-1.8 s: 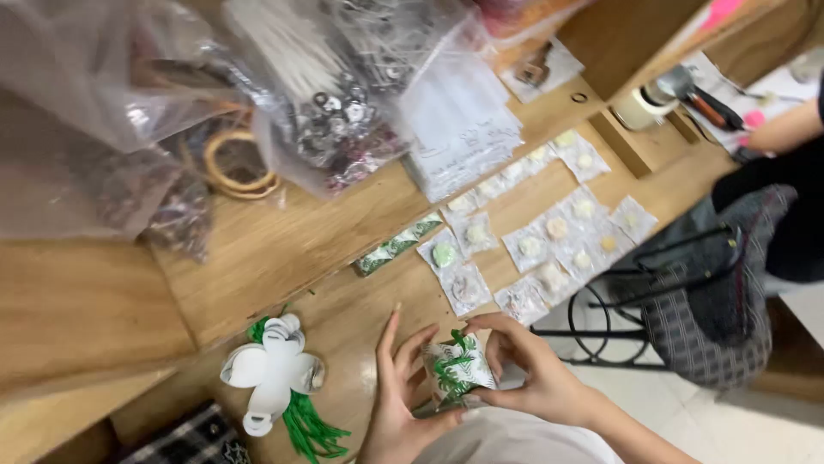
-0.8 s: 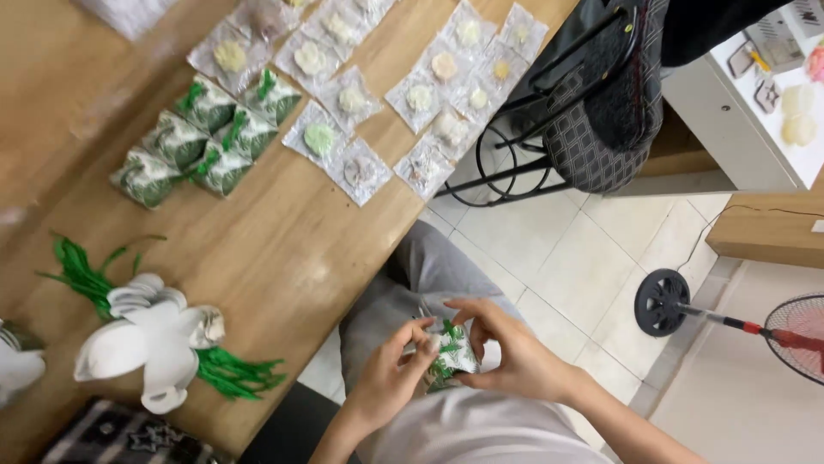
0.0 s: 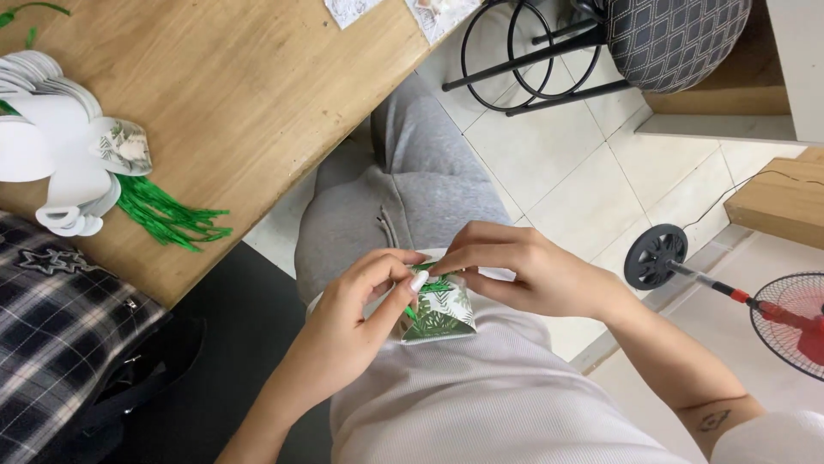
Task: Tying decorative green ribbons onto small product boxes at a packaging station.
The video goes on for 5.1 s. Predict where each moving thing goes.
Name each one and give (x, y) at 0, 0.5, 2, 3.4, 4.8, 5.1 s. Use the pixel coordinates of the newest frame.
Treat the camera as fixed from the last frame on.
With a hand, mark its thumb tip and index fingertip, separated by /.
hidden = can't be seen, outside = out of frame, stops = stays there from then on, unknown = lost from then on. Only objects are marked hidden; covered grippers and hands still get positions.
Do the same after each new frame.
leaf-patterned gift box with green ribbon: (438, 308) (433, 317) (422, 312) (421, 310) (418, 312) (416, 288)
left hand: (412, 285)/(409, 296) (399, 292)/(411, 281) (398, 296)/(403, 287) (400, 286)/(400, 271) (400, 293)/(404, 271) (387, 283)/(392, 264)
right hand: (464, 285)/(432, 274) (461, 286)/(454, 277) (440, 261)/(443, 272) (440, 291)/(440, 292) (429, 264)/(424, 266) (439, 255)/(431, 257)

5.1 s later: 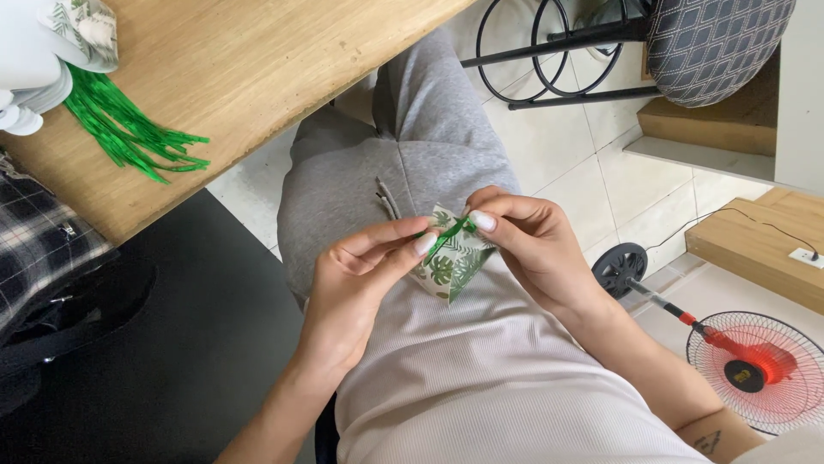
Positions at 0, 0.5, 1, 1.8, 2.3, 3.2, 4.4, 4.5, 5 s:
leaf-patterned gift box with green ribbon: (451, 259) (445, 281) (443, 283) (441, 284) (443, 281) (450, 283) (442, 272) stops
left hand: (419, 249)/(426, 227) (429, 256)/(442, 238) (431, 265)/(440, 242) (436, 260)/(442, 259) (428, 259)/(434, 254) (441, 275)/(442, 264) (433, 252)/(431, 248) stops
right hand: (482, 226)/(471, 227) (488, 230)/(472, 237) (462, 245)/(458, 237) (452, 255)/(455, 228) (470, 261)/(456, 229) (466, 270)/(450, 259) (458, 251)/(463, 241) (459, 249)/(460, 243) (467, 255)/(458, 241)

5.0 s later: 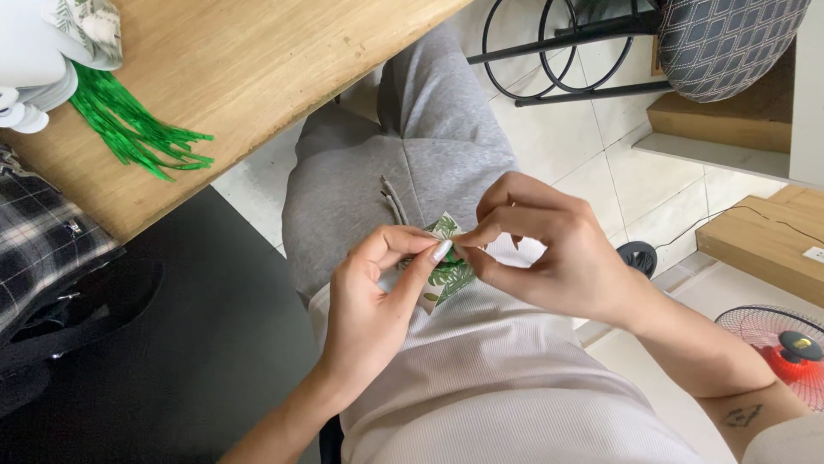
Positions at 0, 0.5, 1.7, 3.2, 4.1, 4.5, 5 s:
leaf-patterned gift box with green ribbon: (445, 267) (453, 266) (446, 268) (459, 268) (466, 271) stops
left hand: (437, 252)/(436, 250) (439, 251)/(439, 247) (437, 248)/(443, 235) (444, 268)/(452, 241) (444, 271)/(451, 244) (443, 272)/(451, 250) (448, 278)/(453, 260)
right hand: (472, 251)/(463, 237) (484, 253)/(460, 245) (473, 253)/(496, 264) (488, 262)/(451, 192) (483, 265)/(466, 263) (487, 268)/(468, 265) (483, 275)/(464, 270)

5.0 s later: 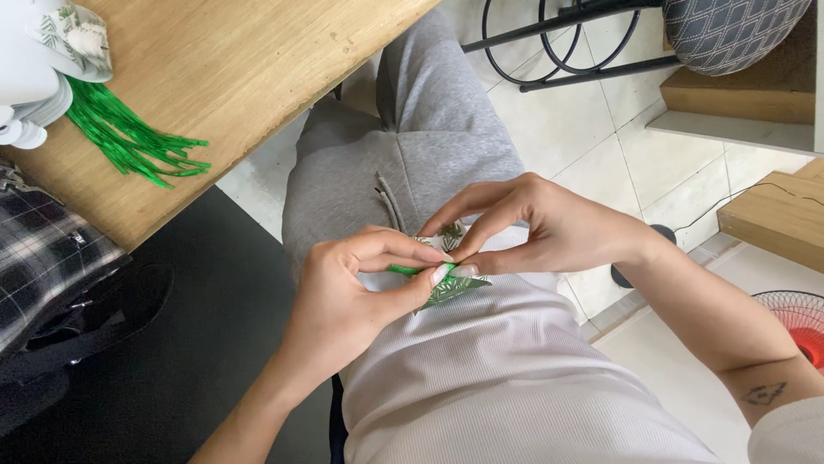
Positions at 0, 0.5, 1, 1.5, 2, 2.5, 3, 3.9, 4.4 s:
leaf-patterned gift box with green ribbon: (451, 273) (450, 269) (450, 265) (452, 263) (451, 264) (450, 258) (449, 254) (446, 255) (444, 259)
left hand: (433, 279)/(439, 260) (437, 288)/(439, 264) (426, 281)/(416, 242) (431, 275)/(415, 236) (424, 269)/(411, 231) (425, 263)/(417, 230) (426, 259)/(422, 226) (421, 254)/(414, 223) (420, 246)/(412, 225)
right hand: (470, 274)/(450, 270) (480, 274)/(470, 272) (464, 286)/(439, 257) (458, 288)/(444, 254) (450, 280)/(448, 248) (448, 268)/(444, 235) (445, 263)/(444, 223) (445, 259)/(441, 231) (458, 248)/(440, 224)

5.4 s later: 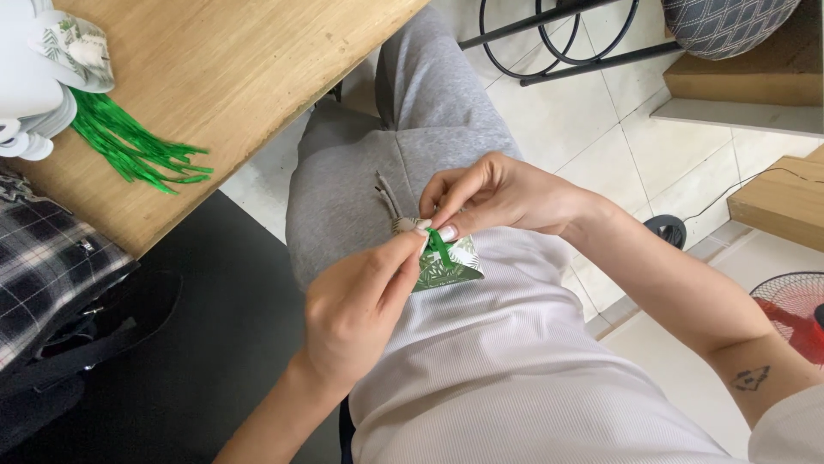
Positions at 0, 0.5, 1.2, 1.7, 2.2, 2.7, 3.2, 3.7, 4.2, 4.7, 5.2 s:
left hand: (418, 254)/(415, 234) (421, 250)/(417, 222) (416, 246)/(413, 229) (408, 241)/(406, 235) (412, 233)/(411, 224) (410, 231)/(416, 220) (446, 247)/(418, 206) (453, 247)/(442, 218) (463, 226)/(450, 221) (466, 220)/(452, 222) (460, 215)/(449, 220)
right hand: (449, 237)/(433, 229) (451, 238)/(435, 231) (457, 233)/(455, 232) (477, 238)/(489, 238) (470, 227)/(480, 224) (470, 230)/(488, 234) (501, 233)/(474, 199) (487, 233)/(460, 219) (491, 236)/(491, 227) (487, 237)/(500, 220) (486, 217)/(482, 211)

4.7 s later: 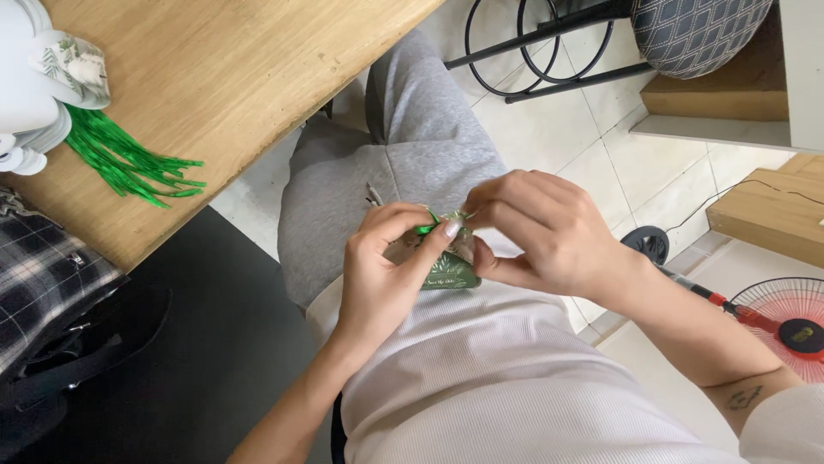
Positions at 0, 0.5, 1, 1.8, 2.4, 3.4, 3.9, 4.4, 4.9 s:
leaf-patterned gift box with green ribbon: (443, 258) (442, 259) (441, 259) (432, 242) (406, 206) outside outside outside outside
left hand: (451, 227)/(438, 230) (445, 223)/(436, 228) (441, 219)/(440, 225) (448, 252)/(422, 207) (412, 227)/(333, 141) unknown
right hand: (472, 243)/(483, 227) (470, 225)/(466, 219) (461, 228)/(467, 226) (494, 193)/(479, 191) (446, 246)/(415, 132) outside outside outside outside

